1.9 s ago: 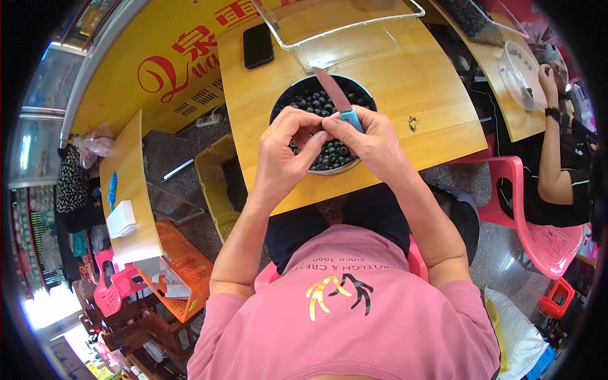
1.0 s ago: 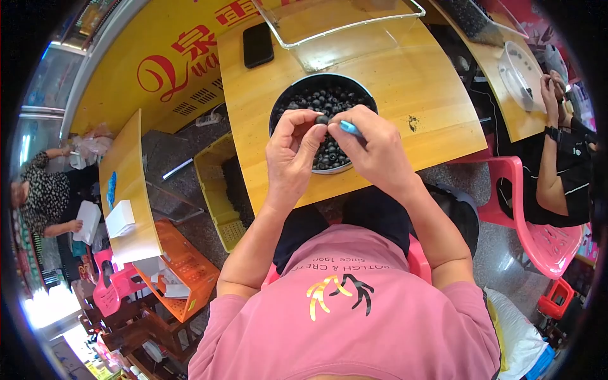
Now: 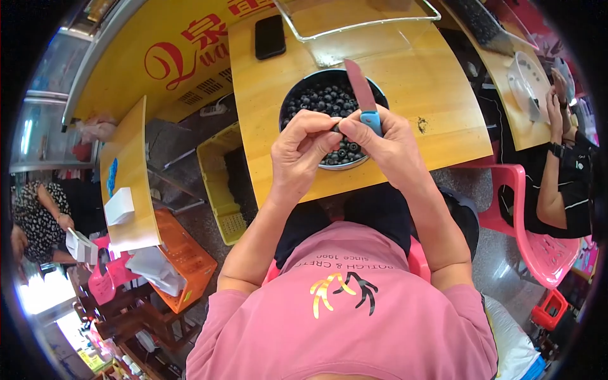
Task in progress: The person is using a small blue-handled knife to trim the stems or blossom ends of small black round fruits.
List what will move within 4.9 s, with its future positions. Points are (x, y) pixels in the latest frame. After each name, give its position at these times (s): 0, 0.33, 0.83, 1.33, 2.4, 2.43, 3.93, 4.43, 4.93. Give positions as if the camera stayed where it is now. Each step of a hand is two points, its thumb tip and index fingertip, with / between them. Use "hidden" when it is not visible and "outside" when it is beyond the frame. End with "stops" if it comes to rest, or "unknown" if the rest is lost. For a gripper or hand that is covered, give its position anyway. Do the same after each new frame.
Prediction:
small blue-handled knife: (369, 109) (378, 100) (383, 106) (378, 108) (374, 105) (373, 106) (376, 105) (371, 108) (356, 123)
small black round fruit: (337, 127) (255, 138) hidden hidden hidden hidden hidden hidden hidden
left hand: (335, 138)/(335, 124) (258, 146)/(253, 136) (325, 131)/(327, 122) (344, 128)/(340, 113) (346, 128)/(348, 119) (346, 128)/(348, 119) (347, 128)/(348, 118) (343, 128)/(343, 117) (341, 125)/(339, 114)
right hand: (345, 123)/(343, 125) (358, 109)/(354, 113) (369, 113)/(367, 117) (364, 115)/(359, 120) (358, 111)/(352, 120) (356, 111)/(352, 119) (355, 116)/(355, 121) (357, 119)/(355, 120) (363, 128)/(360, 112)

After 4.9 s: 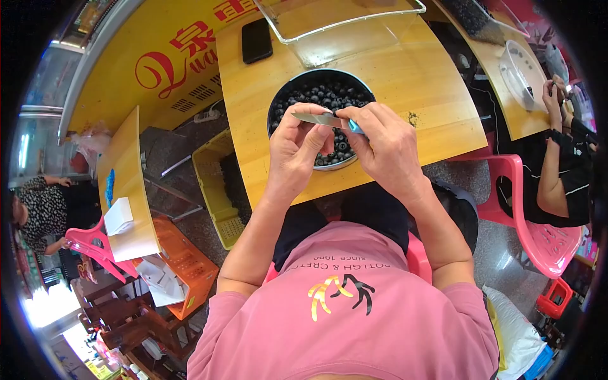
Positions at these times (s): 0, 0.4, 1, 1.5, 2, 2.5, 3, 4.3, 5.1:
small blue-handled knife: (344, 123) (360, 102) (367, 103) (367, 106) (361, 107) (371, 104) (373, 103) (354, 124) (357, 109)
small black round fruit: (328, 116) (318, 130) hidden hidden hidden hidden hidden hidden hidden
left hand: (328, 126)/(326, 115) (311, 137)/(312, 125) (262, 140)/(263, 129) (326, 130)/(323, 121) (338, 134)/(328, 120) (341, 132)/(339, 124) (345, 129)/(346, 118) (333, 130)/(332, 118) (327, 137)/(327, 122)
right hand: (351, 127)/(347, 112) (363, 109)/(362, 100) (366, 110)/(367, 104) (360, 117)/(357, 112) (343, 119)/(339, 120) (351, 117)/(349, 120) (350, 115)/(351, 117) (361, 128)/(351, 112) (338, 124)/(337, 125)

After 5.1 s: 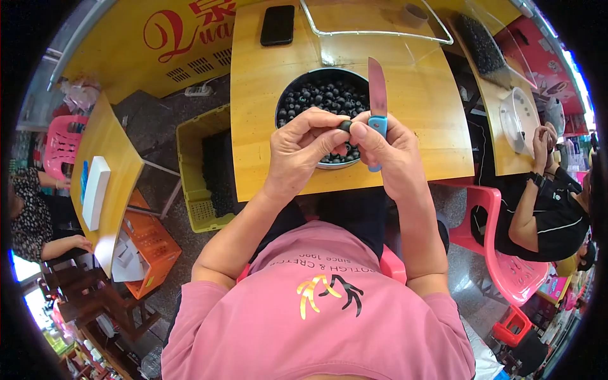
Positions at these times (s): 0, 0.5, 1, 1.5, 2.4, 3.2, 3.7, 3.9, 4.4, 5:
small blue-handled knife: (378, 115) (353, 126) (353, 126) (373, 112) (397, 110) (381, 114) (384, 113) (384, 112) (360, 123) (369, 109)
small black round fruit: (346, 125) (340, 117) (339, 115) (339, 117) hidden hidden hidden hidden hidden hidden
small black round fruit: hidden hidden hidden hidden hidden (334, 116) (350, 119) (353, 119) (348, 116) (342, 123)
left hand: (341, 135)/(345, 120) (338, 126)/(338, 114) (333, 125)/(335, 112) (337, 129)/(339, 117) (218, 132)/(216, 124) (329, 125)/(328, 113) (345, 128)/(349, 112) (347, 128)/(354, 113) (344, 125)/(348, 112) (337, 130)/(342, 121)
right hand: (359, 125)/(354, 126) (353, 132)/(356, 122) (359, 131)/(356, 116) (363, 121)/(362, 114) (382, 107)/(374, 116) (365, 118)/(358, 120) (360, 118)/(356, 119) (363, 116)/(360, 119) (361, 127)/(364, 117) (369, 121)/(370, 110)

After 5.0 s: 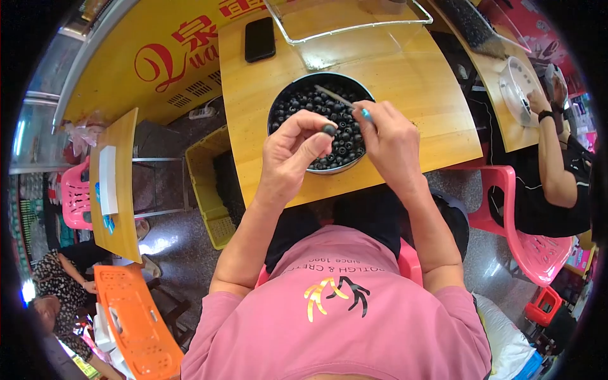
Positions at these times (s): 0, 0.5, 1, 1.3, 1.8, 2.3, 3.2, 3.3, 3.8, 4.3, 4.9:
small blue-handled knife: (357, 108) (359, 117) (389, 106) (395, 112) (366, 114) (373, 107) (351, 129) (350, 129) (350, 128) (362, 112) (355, 117)
left hand: (326, 137)/(329, 127) (320, 146)/(320, 130) (247, 141)/(244, 129) (319, 134)/(319, 126) (324, 131)/(325, 120) (335, 132)/(335, 117) (331, 131)/(331, 118) (331, 131)/(331, 119) (331, 131)/(331, 118) (327, 133)/(326, 123) (323, 144)/(324, 131)
right hand: (358, 121)/(358, 110) (342, 124)/(337, 129) (372, 110)/(367, 115) (376, 115)/(372, 119) (348, 122)/(339, 122) (349, 119)/(345, 120) (356, 133)/(353, 121) (356, 134)/(354, 120) (359, 133)/(354, 114) (353, 123)/(353, 115) (337, 128)/(333, 129)

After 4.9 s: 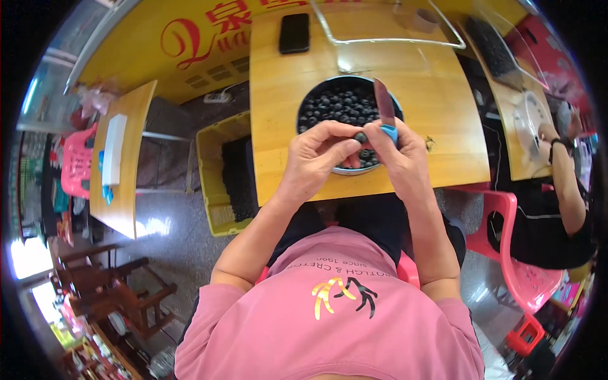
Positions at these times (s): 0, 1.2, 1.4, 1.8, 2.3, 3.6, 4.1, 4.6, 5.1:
small blue-handled knife: (388, 123) (401, 129) (394, 126) (399, 127) (383, 127) (395, 128) (398, 122) (377, 133) (379, 136)
left hand: (353, 144)/(355, 131) (362, 141)/(365, 127) (364, 136)/(365, 119) (363, 140)/(368, 125) (357, 136)/(360, 125) (359, 142)/(365, 128) (361, 139)/(367, 126) (359, 139)/(362, 128) (361, 141)/(364, 132)
right hand: (370, 130)/(365, 131) (387, 134)/(382, 132) (376, 135)/(372, 129) (380, 131)/(374, 131) (379, 134)/(380, 128) (378, 137)/(377, 134) (376, 132)/(373, 131) (381, 139)/(381, 123) (383, 142)/(382, 125)

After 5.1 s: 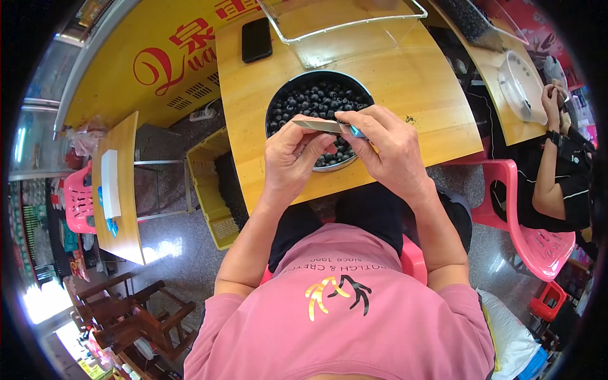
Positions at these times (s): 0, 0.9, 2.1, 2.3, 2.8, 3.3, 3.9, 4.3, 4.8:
small blue-handled knife: (345, 128) (345, 131) (349, 123) (323, 130) (381, 107) (376, 115) (364, 109) (364, 110) (346, 130)
small black round fruit: (332, 127) (331, 125) (325, 138) (303, 150) hidden hidden hidden hidden hidden
left hand: (329, 137)/(330, 127) (327, 136)/(328, 123) (324, 146)/(325, 134) (303, 158)/(299, 147) (256, 152)/(259, 137) (327, 142)/(336, 132) (337, 137)/(338, 125) (333, 132)/(338, 122) (326, 130)/(331, 120)
right hand: (351, 134)/(346, 116) (352, 134)/(345, 115) (328, 131)/(332, 130) (320, 133)/(328, 131) (367, 111)/(369, 111) (362, 121)/(362, 121) (344, 120)/(343, 109) (347, 119)/(339, 115) (351, 131)/(349, 119)

